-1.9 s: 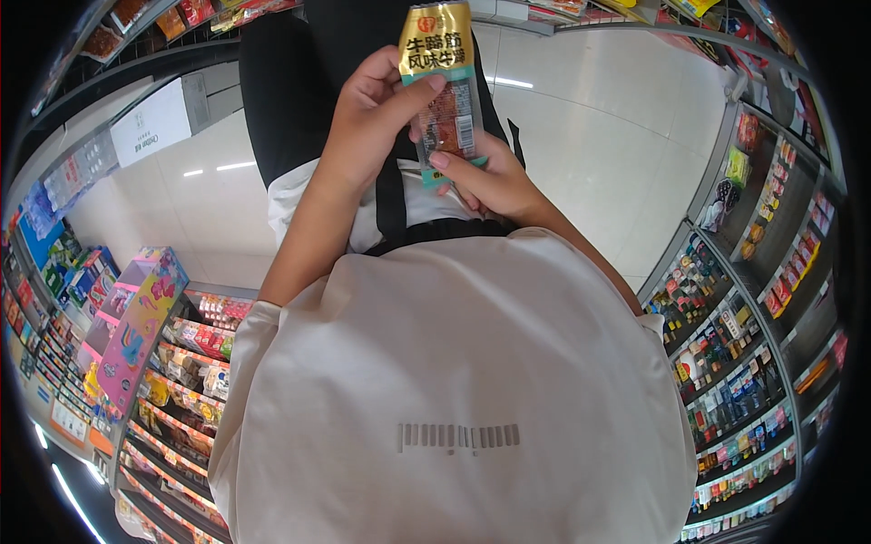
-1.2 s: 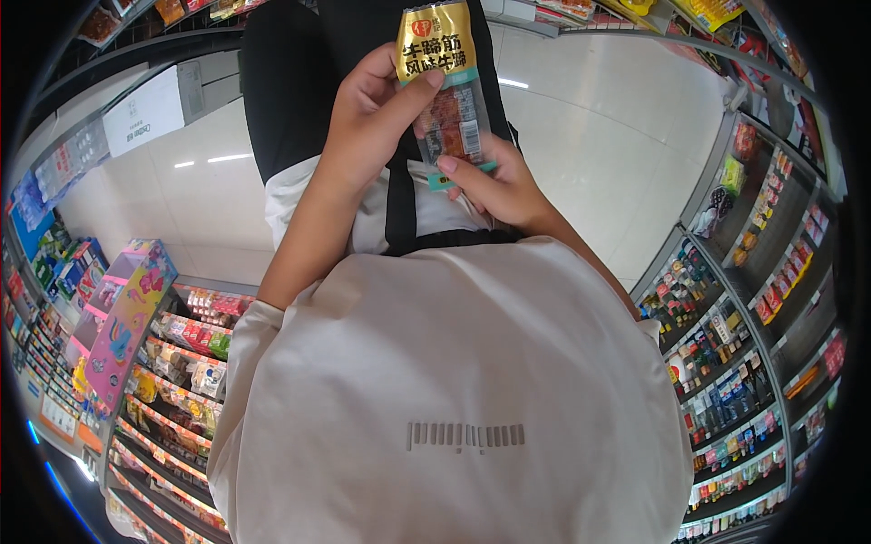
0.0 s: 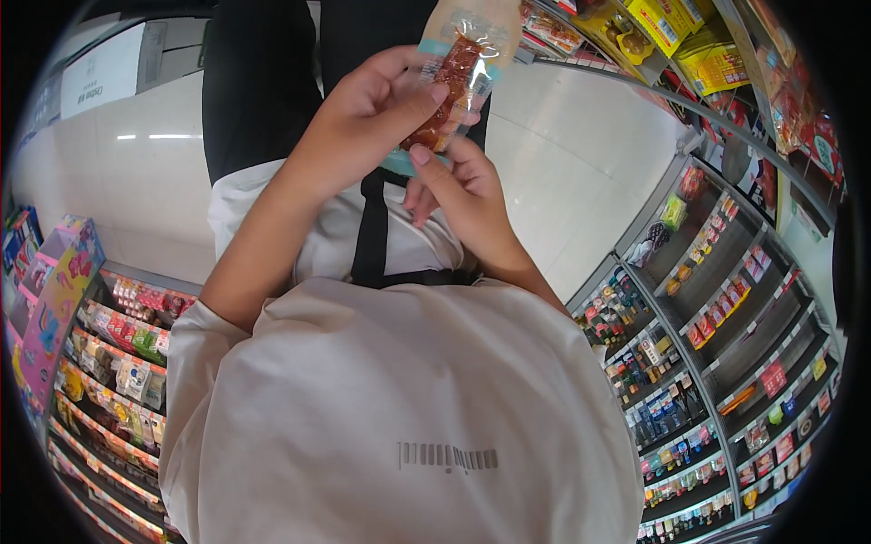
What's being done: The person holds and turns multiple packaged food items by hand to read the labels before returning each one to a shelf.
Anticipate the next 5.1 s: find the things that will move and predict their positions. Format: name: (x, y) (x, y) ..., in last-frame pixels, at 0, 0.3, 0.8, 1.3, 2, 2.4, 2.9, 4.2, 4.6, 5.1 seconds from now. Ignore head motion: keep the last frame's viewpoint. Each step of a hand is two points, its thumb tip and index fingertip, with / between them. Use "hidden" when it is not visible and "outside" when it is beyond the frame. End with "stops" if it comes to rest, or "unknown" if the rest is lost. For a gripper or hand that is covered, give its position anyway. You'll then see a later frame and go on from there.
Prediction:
gold and teal beef tendon snack packet: (450, 79) (438, 79) (427, 79) (427, 66) (428, 74) stops
left hand: (430, 82)/(450, 59) (430, 80)/(450, 61) (419, 99)/(431, 61) (412, 130)/(419, 111) (404, 132)/(421, 108) (407, 137)/(421, 114) (404, 134)/(421, 110) (406, 130)/(417, 119) (403, 122)/(421, 113) (395, 113)/(416, 115)
right hand: (419, 156)/(410, 143) (429, 149)/(418, 141) (431, 143)/(422, 135) (430, 133)/(421, 121) (425, 123)/(418, 120) (428, 119)/(422, 123) (431, 125)/(420, 124) (425, 132)/(414, 118) (436, 120)/(419, 122) (436, 118)/(421, 123)

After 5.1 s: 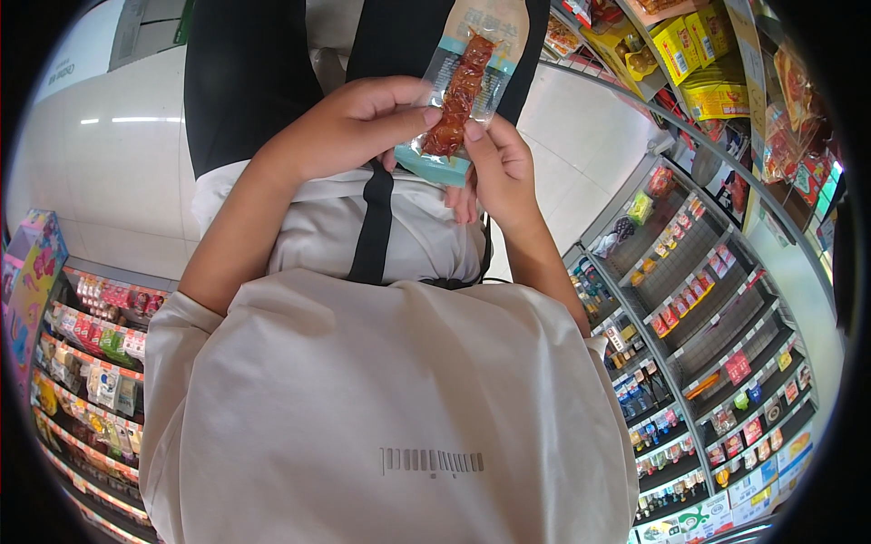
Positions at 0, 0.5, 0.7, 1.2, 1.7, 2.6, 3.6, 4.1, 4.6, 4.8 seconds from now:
gold and teal beef tendon snack packet: (467, 82) (463, 95) (464, 99) (437, 85) (401, 11) outside outside outside (414, 11) (408, 14)
left hand: (434, 116)/(448, 118) (423, 128)/(434, 130) (425, 128)/(441, 125) (406, 100)/(423, 96) (378, 51)/(404, 40) (420, 10)/(442, 8) outside/(429, 2) outside (406, 21)/(434, 27) (405, 26)/(433, 31)
right hand: (471, 124)/(448, 126) (470, 122)/(453, 129) (469, 121)/(455, 127) (444, 107)/(437, 118) (456, 61)/(439, 61) (477, 95)/(472, 116) (467, 87)/(457, 108) (456, 93)/(449, 109) (435, 96)/(435, 91) (408, 101)/(409, 95)

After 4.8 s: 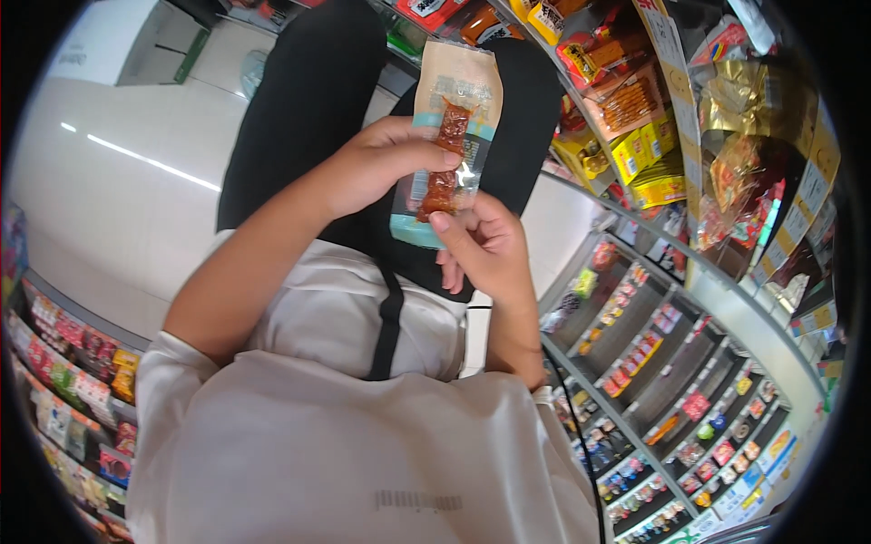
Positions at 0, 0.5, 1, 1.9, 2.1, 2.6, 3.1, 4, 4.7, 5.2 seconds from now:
gold and teal beef tendon snack packet: (448, 143) (362, 87) (359, 86) (380, 115) (385, 112) (386, 110) (383, 101) (381, 94) (379, 89) (370, 83)
left hand: (451, 158)/(466, 162) (364, 92)/(375, 102) (357, 90)/(373, 94) (360, 116)/(381, 122) (361, 112)/(390, 119) (366, 116)/(391, 111) (368, 102)/(388, 99) (369, 95)/(386, 93) (366, 83)/(385, 83) (369, 75)/(385, 75)
right hand: (438, 217)/(435, 210) (342, 157)/(334, 166) (356, 158)/(344, 148) (371, 162)/(404, 100) (382, 155)/(414, 105) (380, 155)/(403, 122) (368, 161)/(399, 126) (380, 152)/(408, 128) (374, 160)/(416, 134) (364, 157)/(364, 134)

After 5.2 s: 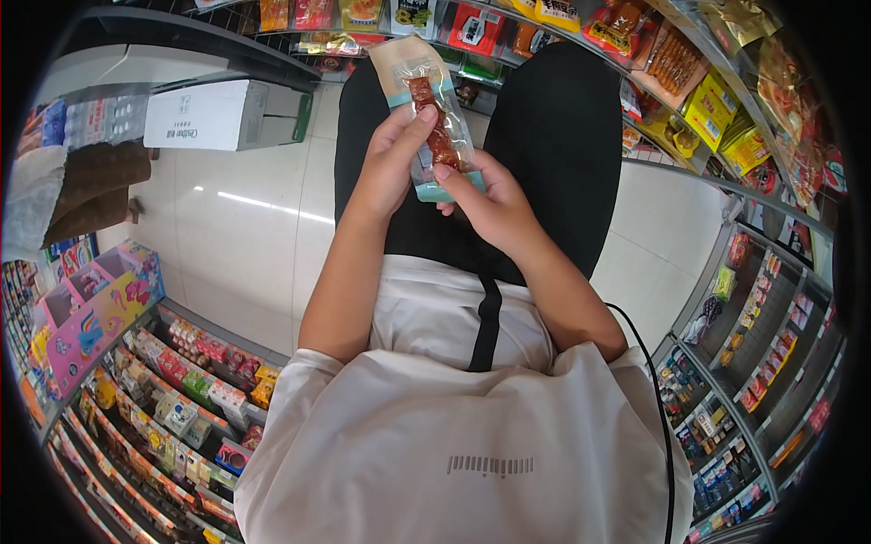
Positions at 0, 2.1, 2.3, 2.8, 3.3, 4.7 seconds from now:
gold and teal beef tendon snack packet: (429, 117) (450, 134) (452, 134) (450, 141) (455, 143) (456, 149)
left hand: (423, 112)/(441, 108) (426, 142)/(458, 123) (430, 142)/(458, 129) (434, 140)/(454, 121) (443, 127)/(461, 114) (454, 203)/(468, 183)
right hand: (439, 176)/(440, 158) (457, 180)/(441, 171) (458, 179)/(444, 173) (457, 192)/(441, 185) (463, 202)/(449, 200) (465, 206)/(446, 193)

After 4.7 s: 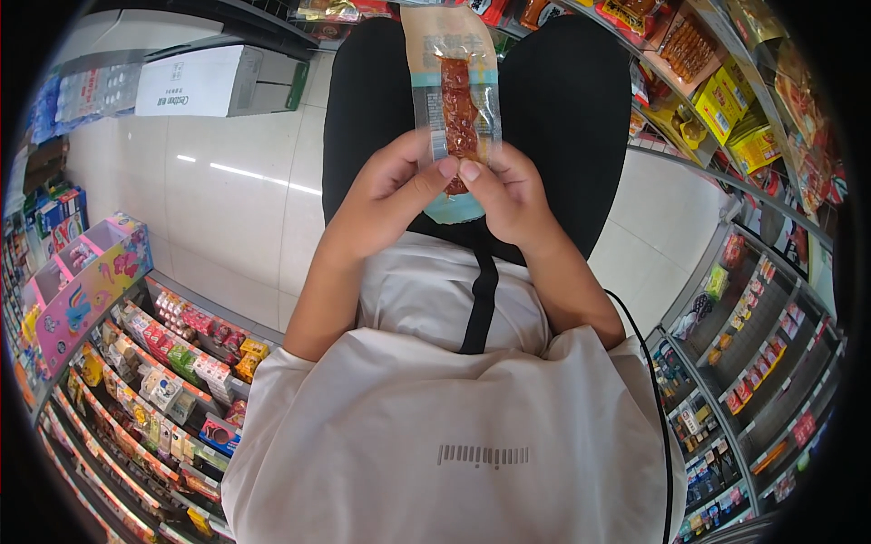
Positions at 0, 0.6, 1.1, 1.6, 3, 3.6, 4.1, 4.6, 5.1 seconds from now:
gold and teal beef tendon snack packet: (457, 109) (410, 86) (415, 80) (428, 71) (456, 87) (435, 87) (458, 99) (465, 104) (441, 115)
left hand: (452, 165)/(467, 145) (395, 113)/(422, 102) (423, 129)/(436, 103) (433, 136)/(434, 104) (421, 128)/(460, 120) (430, 136)/(441, 125) (447, 150)/(455, 148) (450, 144)/(462, 133) (427, 158)/(441, 137)
right hand: (462, 170)/(443, 155) (453, 162)/(430, 170) (465, 152)/(450, 154) (457, 154)/(458, 144) (469, 108)/(449, 113) (441, 109)/(427, 110) (476, 99)/(432, 101) (501, 97)/(445, 94) (463, 106)/(422, 105)

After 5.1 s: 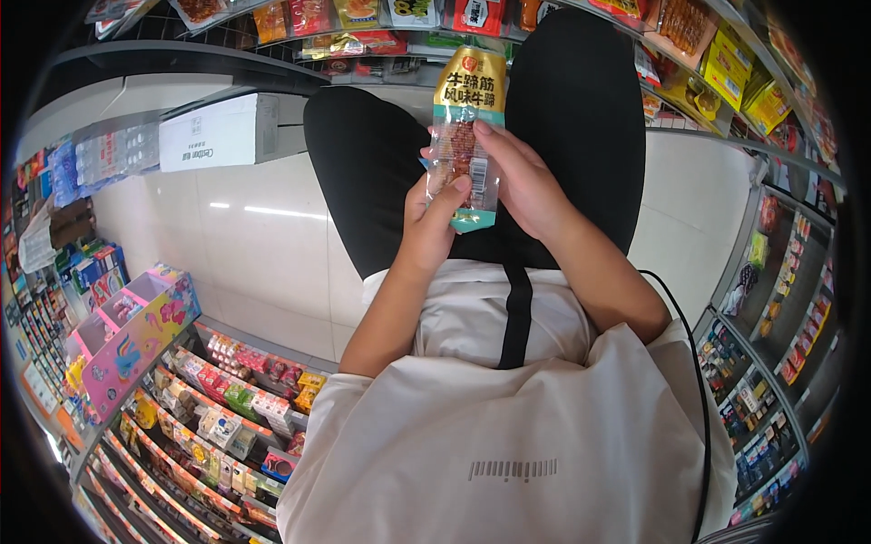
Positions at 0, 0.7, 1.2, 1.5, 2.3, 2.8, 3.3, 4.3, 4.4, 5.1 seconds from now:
gold and teal beef tendon snack packet: (465, 137) (482, 133) (476, 137) (472, 144) (476, 134) (464, 125) (455, 116) (465, 121) (425, 109) (497, 115)
left hand: (460, 181)/(469, 158) (477, 176)/(488, 180) (467, 183)/(481, 178) (462, 188)/(478, 183) (466, 179)/(476, 169) (453, 169)/(477, 167) (426, 157)/(469, 155) (463, 171)/(480, 178) (456, 166)/(455, 160) (489, 182)/(459, 160)
right hand: (485, 125)/(445, 130) (499, 125)/(462, 126) (487, 127)/(461, 139) (482, 127)/(458, 142) (480, 136)/(451, 132) (469, 159)/(435, 141) (470, 197)/(443, 147) (490, 142)/(454, 148) (487, 142)/(467, 111) (526, 115)/(462, 120)

